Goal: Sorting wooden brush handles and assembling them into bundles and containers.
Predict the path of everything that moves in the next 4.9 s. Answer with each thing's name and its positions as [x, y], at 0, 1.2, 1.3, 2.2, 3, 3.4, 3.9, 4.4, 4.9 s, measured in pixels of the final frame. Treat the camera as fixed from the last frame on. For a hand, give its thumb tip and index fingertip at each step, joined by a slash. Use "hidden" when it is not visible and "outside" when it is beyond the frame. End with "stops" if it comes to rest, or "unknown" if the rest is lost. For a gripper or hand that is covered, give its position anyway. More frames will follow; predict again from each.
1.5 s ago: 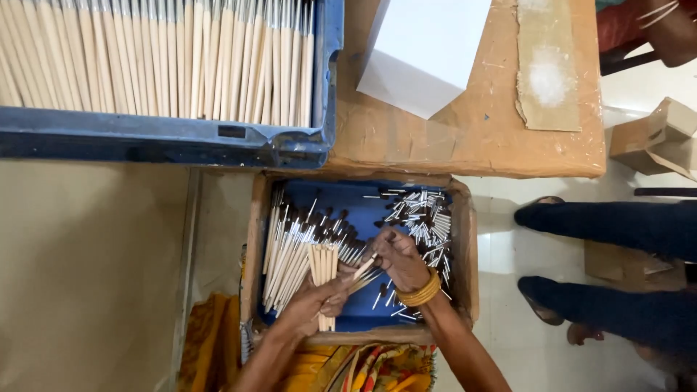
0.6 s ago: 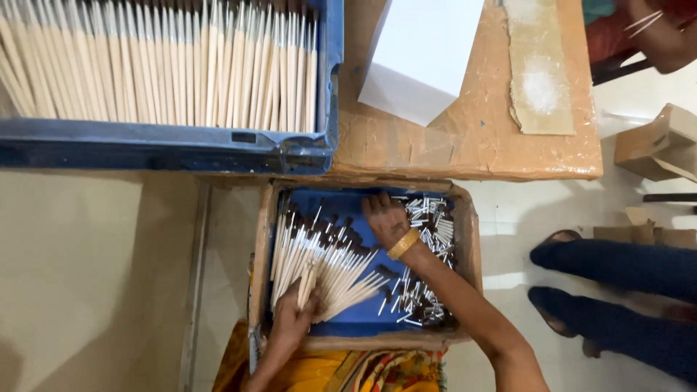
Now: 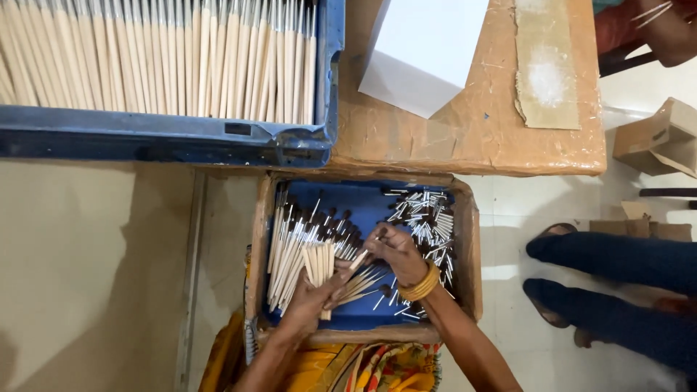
bundle of wooden brush handles: [320, 272] [329, 276] [334, 276] [322, 269] [343, 277] [319, 271] [317, 262] [320, 266] [323, 264]
left hand: [344, 276]/[349, 269] [349, 273]/[358, 267] [354, 274]/[360, 269] [333, 278]/[338, 284] [355, 286]/[358, 279] [327, 274]/[322, 263] [328, 266]/[332, 266] [325, 268]/[331, 267] [332, 274]/[336, 268]
right hand: [370, 244]/[369, 245] [387, 240]/[385, 237] [386, 247]/[385, 244] [394, 212]/[398, 204] [383, 255]/[383, 258] [393, 219]/[389, 208] [370, 195]/[368, 191] unknown

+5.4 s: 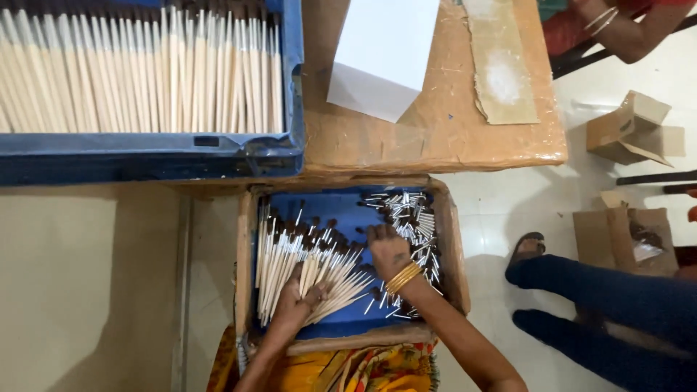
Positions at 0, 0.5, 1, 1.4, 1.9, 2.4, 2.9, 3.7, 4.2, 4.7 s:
bundle of wooden brush handles: [313, 274] [321, 281] [330, 293] [306, 281] [319, 277] [312, 282] [301, 288] [320, 274] [302, 283] [312, 279]
brush head with metal ferrule: hidden hidden hidden hidden [370, 250] [356, 246] hidden hidden hidden hidden
left hand: [324, 281]/[320, 263] [340, 281]/[344, 274] [321, 298]/[326, 276] [312, 289]/[314, 296] [339, 285]/[344, 277] [329, 288]/[333, 285] [297, 293]/[296, 276] [334, 277]/[342, 272] [302, 292]/[302, 282] [331, 280]/[339, 269]
right hand: [376, 242]/[372, 230] [379, 247]/[375, 245] [359, 244]/[361, 241] [374, 218]/[375, 210] [368, 250]/[369, 248] [350, 254]/[351, 254] [369, 221]/[362, 216] [364, 246]/[361, 246] [377, 217]/[374, 201] [364, 239]/[363, 238]

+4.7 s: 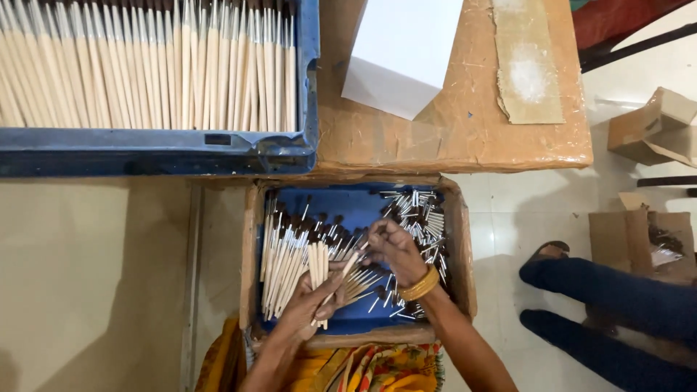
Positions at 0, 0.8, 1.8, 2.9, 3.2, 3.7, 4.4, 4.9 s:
left hand: [338, 277]/[346, 266] [317, 292]/[322, 272] [346, 286]/[351, 277] [340, 274]/[352, 262] [347, 275]/[357, 269] [313, 293]/[312, 278] [346, 276]/[355, 271] [323, 285]/[323, 269]
right hand: [373, 237]/[372, 235] [376, 239]/[372, 231] [367, 255]/[368, 258] [381, 242]/[379, 236] [383, 242]/[380, 244] [388, 208]/[387, 197] [377, 248]/[376, 244] [378, 238]/[372, 230]

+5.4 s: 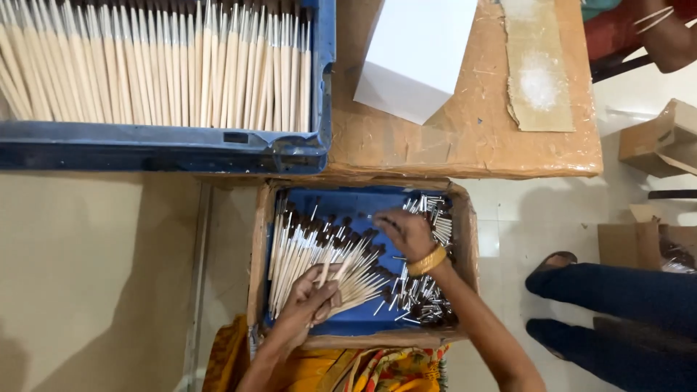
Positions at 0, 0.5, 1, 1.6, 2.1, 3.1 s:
bundle of wooden brush handles: [329, 273] [327, 279] [327, 283] [322, 277] [330, 287] hidden
brush head with metal ferrule: hidden [376, 218] [375, 243] hidden hidden hidden
left hand: [332, 282]/[340, 268] [340, 281]/[344, 267] [337, 281]/[345, 276] [317, 285]/[321, 271] [330, 283]/[346, 273] [310, 267]/[270, 236]
right hand: [383, 223]/[379, 214] [383, 229]/[377, 216] [373, 243]/[369, 244] [380, 232]/[374, 223] [377, 231]/[374, 227] [369, 300]/[356, 299]

